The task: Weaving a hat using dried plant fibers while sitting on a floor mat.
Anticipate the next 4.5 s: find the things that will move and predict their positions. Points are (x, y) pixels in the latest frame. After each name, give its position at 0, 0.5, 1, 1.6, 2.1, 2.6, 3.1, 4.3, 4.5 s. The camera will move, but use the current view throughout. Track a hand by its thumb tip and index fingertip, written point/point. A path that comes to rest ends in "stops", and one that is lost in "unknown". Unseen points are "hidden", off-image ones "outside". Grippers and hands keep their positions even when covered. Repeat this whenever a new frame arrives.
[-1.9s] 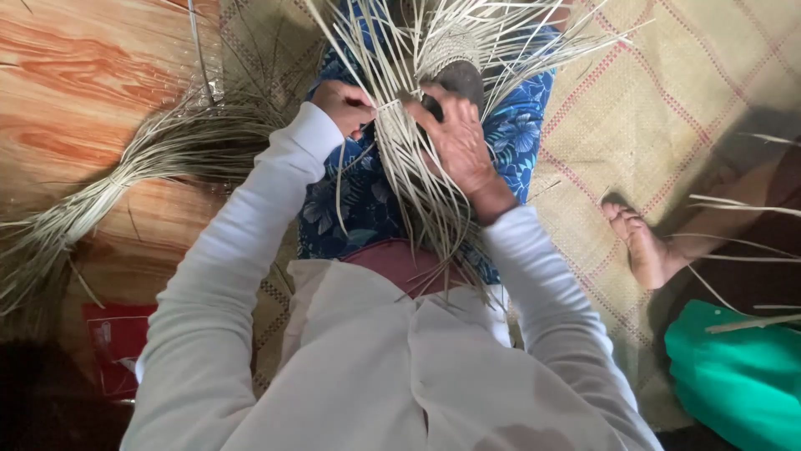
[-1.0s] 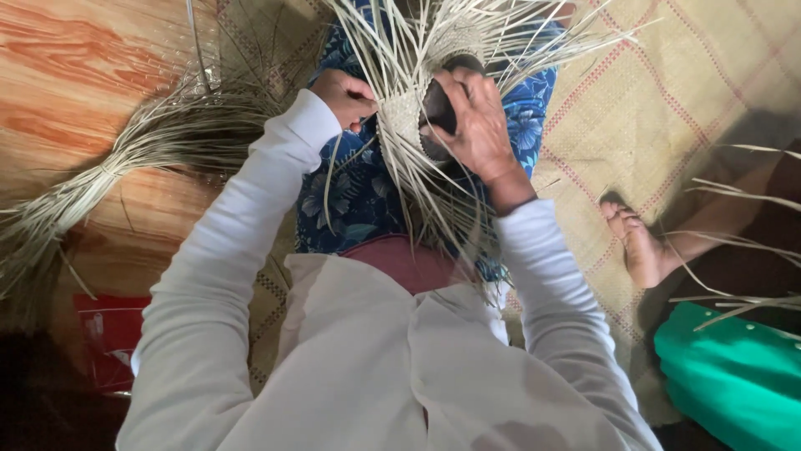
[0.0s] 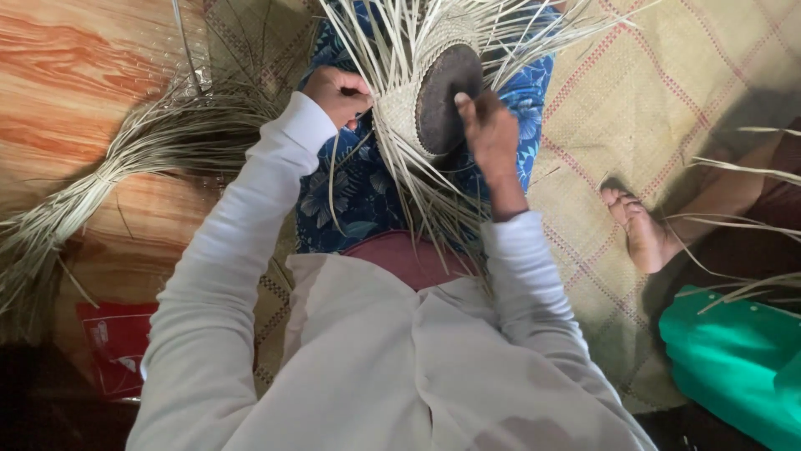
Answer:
left hand: (370, 102)/(373, 103) (373, 103)/(375, 104) (373, 127)/(376, 130) (369, 121)/(372, 124) (367, 121)/(367, 114) (367, 121)/(366, 113) (366, 122)/(367, 115) (370, 122)/(371, 122) (368, 121)/(372, 123)
right hand: (459, 98)/(473, 111) (467, 98)/(456, 110) (462, 103)/(470, 121) (465, 123)/(467, 116) (427, 154)/(407, 130) (420, 153)/(401, 130) (416, 153)/(395, 126) (412, 107)/(406, 76) (399, 118)/(400, 103)

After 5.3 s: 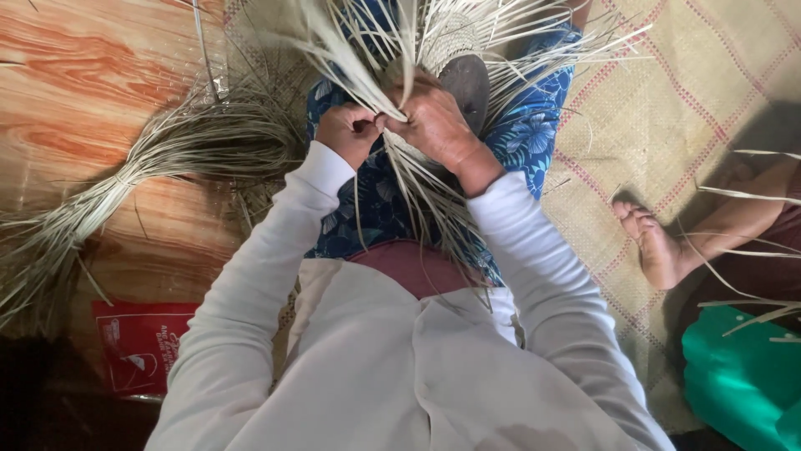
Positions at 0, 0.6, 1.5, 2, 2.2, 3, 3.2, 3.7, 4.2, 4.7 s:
left hand: (380, 125)/(377, 124) (374, 131)/(377, 124) (353, 123)/(363, 124) (376, 123)/(374, 118) (377, 120)/(376, 118) (384, 123)/(386, 120) (381, 120)/(374, 114) (380, 120)/(378, 115) (382, 115)/(379, 101) (389, 120)/(388, 105)
right hand: (387, 123)/(389, 104) (389, 116)/(391, 114) (385, 129)/(385, 128) (385, 118)/(391, 94) (387, 120)/(383, 99) (357, 89)/(389, 102) (364, 110)/(398, 111) (405, 133)/(393, 125) (384, 109)/(384, 85) (377, 79)/(371, 80)

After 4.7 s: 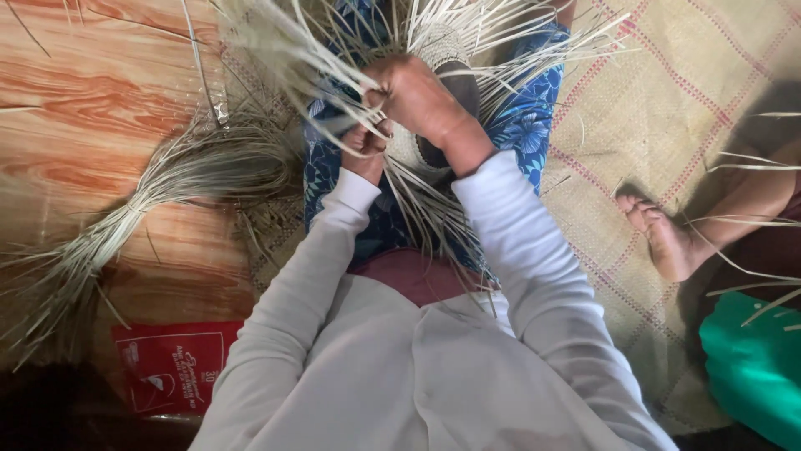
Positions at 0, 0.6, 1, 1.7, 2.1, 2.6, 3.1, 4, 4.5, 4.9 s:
left hand: (386, 133)/(384, 118) (392, 127)/(395, 122) (388, 123)/(390, 109) (397, 127)/(396, 132) (393, 122)/(393, 104) (398, 122)/(393, 128) (394, 115)/(392, 99) (396, 121)/(389, 109) (401, 117)/(397, 109) (404, 107)/(398, 111)
right hand: (370, 96)/(365, 97) (382, 93)/(389, 93) (404, 125)/(399, 116) (387, 95)/(395, 89) (403, 121)/(399, 110) (381, 89)/(380, 90) (402, 106)/(394, 93) (404, 111)/(397, 96) (406, 102)/(401, 100) (410, 168)/(396, 147)

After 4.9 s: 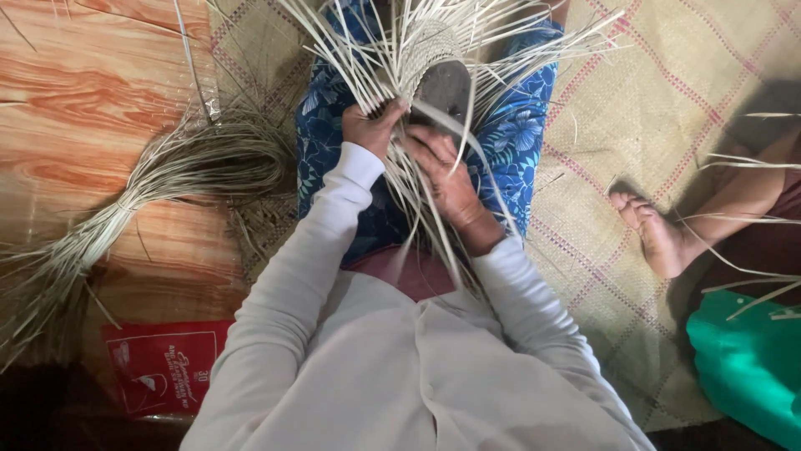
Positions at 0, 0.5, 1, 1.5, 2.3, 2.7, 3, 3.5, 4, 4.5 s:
partly woven straw hat on a dark round mold: (428, 90) (433, 96) (439, 90) (445, 96) (447, 96) (432, 97) (434, 101) (432, 98) (428, 96) (433, 102)
left hand: (402, 103)/(396, 107) (409, 98)/(401, 107) (411, 106)/(405, 106) (414, 104)/(404, 101) (356, 140)/(365, 134) (380, 130)/(368, 121) (361, 137)/(362, 142) (378, 132)/(378, 130) (374, 138)/(376, 133) (380, 129)/(377, 138)
right hand: (409, 164)/(395, 143) (478, 163)/(463, 146) (444, 147)/(439, 151) (433, 98)/(424, 119) (315, 171)/(301, 156) (262, 192)/(276, 192) (361, 153)/(355, 150) (434, 137)/(430, 114) (419, 100)/(430, 111) (380, 212)/(365, 181)

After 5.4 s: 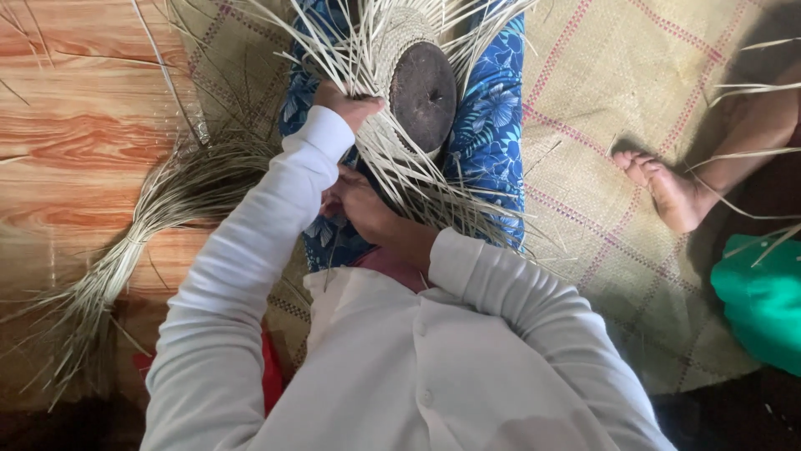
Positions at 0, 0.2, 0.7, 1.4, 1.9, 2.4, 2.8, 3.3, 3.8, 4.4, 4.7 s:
partly woven straw hat on a dark round mold: (408, 83) (409, 83) (404, 83) (407, 73) (406, 64) (405, 58) (411, 58) (403, 67) (405, 67) stops
left hand: (379, 103)/(351, 97) (376, 105)/(349, 97) (359, 120)/(354, 117) (354, 125)/(357, 121) (356, 123)/(359, 113) (355, 121)/(359, 110) (364, 115)/(362, 107) (360, 114)/(362, 110) (356, 116)/(353, 110) (365, 111)/(365, 106) (363, 105)/(362, 111)
right hand: (326, 179)/(316, 176) (317, 200)/(312, 209) (436, 130)/(446, 82) (421, 145)/(409, 91) (357, 112)/(354, 106) (352, 96)/(346, 93) (360, 100)/(353, 96) (332, 73)/(325, 68) (352, 103)/(352, 105) (342, 80)/(338, 73) (371, 107)/(380, 113)

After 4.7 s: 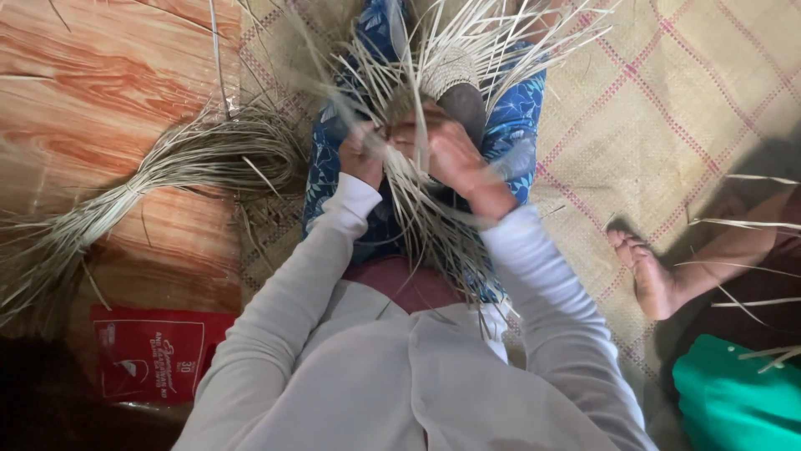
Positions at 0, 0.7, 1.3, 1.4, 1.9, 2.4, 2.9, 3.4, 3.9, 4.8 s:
left hand: (387, 131)/(385, 135) (386, 123)/(386, 134) (392, 133)/(395, 130) (393, 134)/(396, 126) (389, 131)/(392, 113) (389, 129)/(390, 111) (399, 127)/(401, 122) (396, 124)/(400, 116) (397, 122)/(399, 120) (401, 122)/(405, 110)
right hand: (396, 138)/(403, 146) (393, 126)/(393, 126) (396, 130)/(394, 127) (390, 105)/(392, 107) (405, 136)/(399, 131) (406, 133)/(397, 132) (395, 87)/(404, 95) (415, 131)/(407, 126) (417, 133)/(407, 136) (418, 113)/(411, 101)

